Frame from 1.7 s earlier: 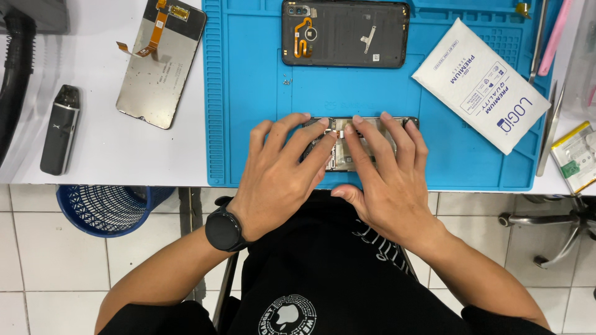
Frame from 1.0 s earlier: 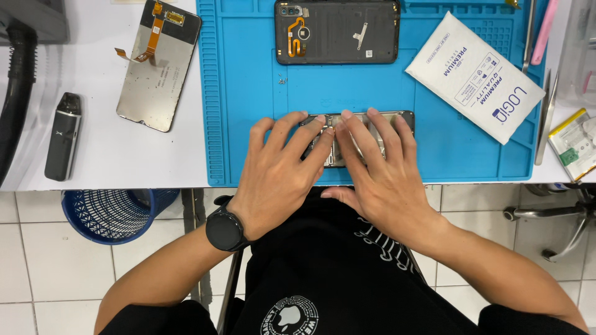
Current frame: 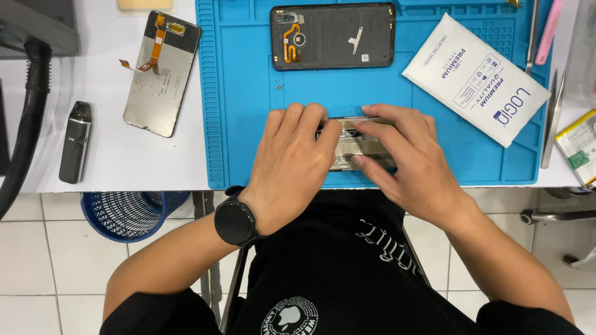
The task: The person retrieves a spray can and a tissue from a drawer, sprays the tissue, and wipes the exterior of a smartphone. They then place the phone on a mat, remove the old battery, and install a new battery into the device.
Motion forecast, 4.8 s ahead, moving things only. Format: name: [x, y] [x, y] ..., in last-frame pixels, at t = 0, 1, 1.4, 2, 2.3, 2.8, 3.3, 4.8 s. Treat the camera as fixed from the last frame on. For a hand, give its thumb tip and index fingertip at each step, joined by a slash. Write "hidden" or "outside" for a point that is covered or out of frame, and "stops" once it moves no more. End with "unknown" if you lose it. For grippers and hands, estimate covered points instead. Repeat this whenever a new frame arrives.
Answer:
left hand: [315, 131]/[325, 137] [338, 135]/[335, 133] [347, 132]/[349, 130] [345, 130]/[341, 137] [344, 132]/[347, 132] [341, 130]/[344, 133] [342, 132]/[341, 135] [335, 128]/[335, 136]
right hand: [355, 157]/[359, 127] [357, 152]/[360, 126] [359, 148]/[362, 126] [362, 143]/[360, 131] [365, 140]/[358, 132] [365, 141]/[358, 133] [362, 139]/[356, 134] [357, 156]/[364, 129]

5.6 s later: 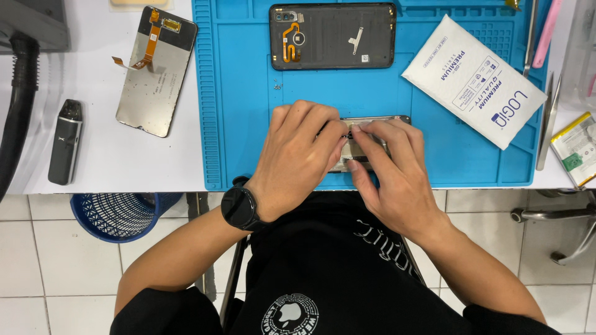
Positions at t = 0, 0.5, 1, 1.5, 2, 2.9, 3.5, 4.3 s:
left hand: [339, 130]/[337, 136] [341, 131]/[337, 135] [321, 147]/[322, 137] [318, 151]/[322, 138] [314, 152]/[321, 137] [311, 150]/[320, 135] [310, 152]/[321, 137] [370, 168]/[366, 165]
right hand: [352, 156]/[354, 133] [347, 163]/[350, 134] [330, 184]/[339, 132] [317, 202]/[335, 132] [317, 200]/[335, 133] [317, 199]/[338, 132] [350, 187]/[350, 141] [541, 171]/[542, 166]

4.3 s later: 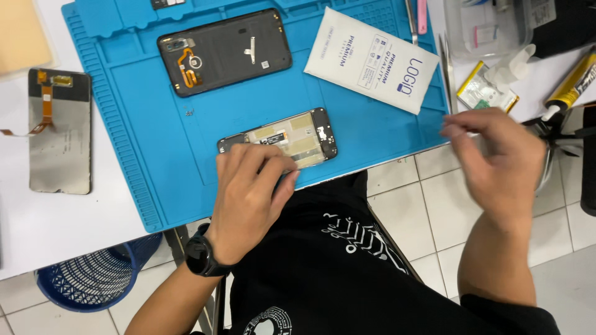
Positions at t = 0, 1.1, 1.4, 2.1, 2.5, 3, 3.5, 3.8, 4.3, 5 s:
small piece of amber tape: hidden [347, 26] [289, 140] [281, 157] [280, 160] [282, 162] [284, 136] [278, 141] stops
left hand: [296, 169]/[290, 168] [281, 165]/[279, 146] [284, 155]/[290, 140] [280, 162]/[276, 167] [274, 164]/[274, 170] [279, 170]/[279, 170] [264, 161]/[261, 154] [267, 161]/[263, 158] [265, 160]/[262, 163] [266, 160]/[264, 156]
right hand: [448, 128]/[447, 124] [358, 27]/[359, 35] [305, 145]/[306, 140] [290, 167]/[288, 147] [289, 152]/[288, 149] [292, 161]/[297, 156] [285, 130]/[290, 128] [277, 133]/[283, 129] stops

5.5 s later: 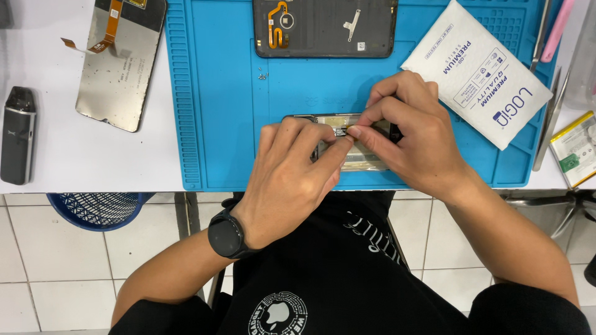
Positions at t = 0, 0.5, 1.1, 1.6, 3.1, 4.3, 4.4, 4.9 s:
left hand: [334, 149]/[350, 136] [328, 151]/[349, 136] [326, 155]/[349, 135] [326, 149]/[344, 140] [325, 162]/[340, 147] [319, 175]/[333, 157] [318, 178]/[331, 160] [349, 166]/[343, 171]
right hand: [349, 128]/[360, 127] [350, 130]/[360, 127] [350, 129]/[359, 127] [351, 125]/[362, 123] [346, 122]/[357, 109] [348, 108]/[357, 114] [365, 106]/[366, 109] [400, 165]/[398, 154]

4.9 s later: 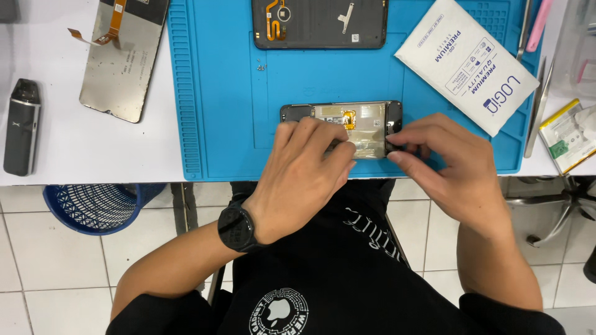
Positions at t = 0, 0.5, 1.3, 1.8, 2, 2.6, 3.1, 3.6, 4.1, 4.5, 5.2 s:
left hand: [346, 155]/[339, 159] [349, 141]/[348, 150] [355, 144]/[348, 152] [355, 133]/[344, 147] [357, 133]/[344, 141] [342, 127]/[330, 141] [339, 123]/[329, 125] [337, 120]/[330, 119] [339, 111]/[332, 105] [329, 105]/[333, 95] [298, 95]/[327, 98]
right hand: [395, 152]/[393, 142] [380, 159]/[384, 143] [377, 162]/[379, 146] [380, 129]/[382, 132] [380, 124]/[383, 128] [383, 120]/[386, 122] [385, 122]/[389, 123] [356, 126]/[376, 91] [359, 111]/[373, 99] [366, 98]/[376, 98] [385, 100]/[391, 85]

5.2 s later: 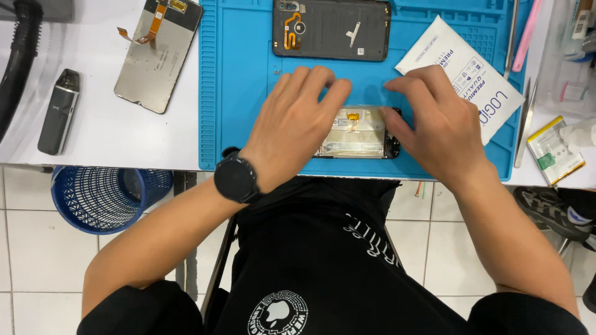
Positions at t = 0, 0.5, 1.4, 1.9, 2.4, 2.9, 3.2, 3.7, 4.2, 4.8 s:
white phone battery with yellow edges: [556, 151] [556, 151] [556, 151] [556, 151] [555, 146] [555, 148] [555, 148] [558, 148] [569, 150] [454, 184]
left hand: [310, 94]/[335, 96] [331, 141]/[328, 156] [343, 141]/[340, 145] [345, 144]/[357, 119] [353, 142]/[356, 114] [352, 139]/[356, 111] [353, 141]/[357, 114] [356, 144]/[358, 118] [354, 145]/[357, 118] [423, 192]/[425, 170]
right hand: [387, 104]/[393, 90] [360, 161]/[357, 146] [367, 155]/[379, 158] [453, 147]/[452, 142] [567, 163]/[591, 152] outside [538, 179]/[566, 161] [548, 178]/[591, 162] [540, 170]/[594, 156] [458, 182]/[472, 170]

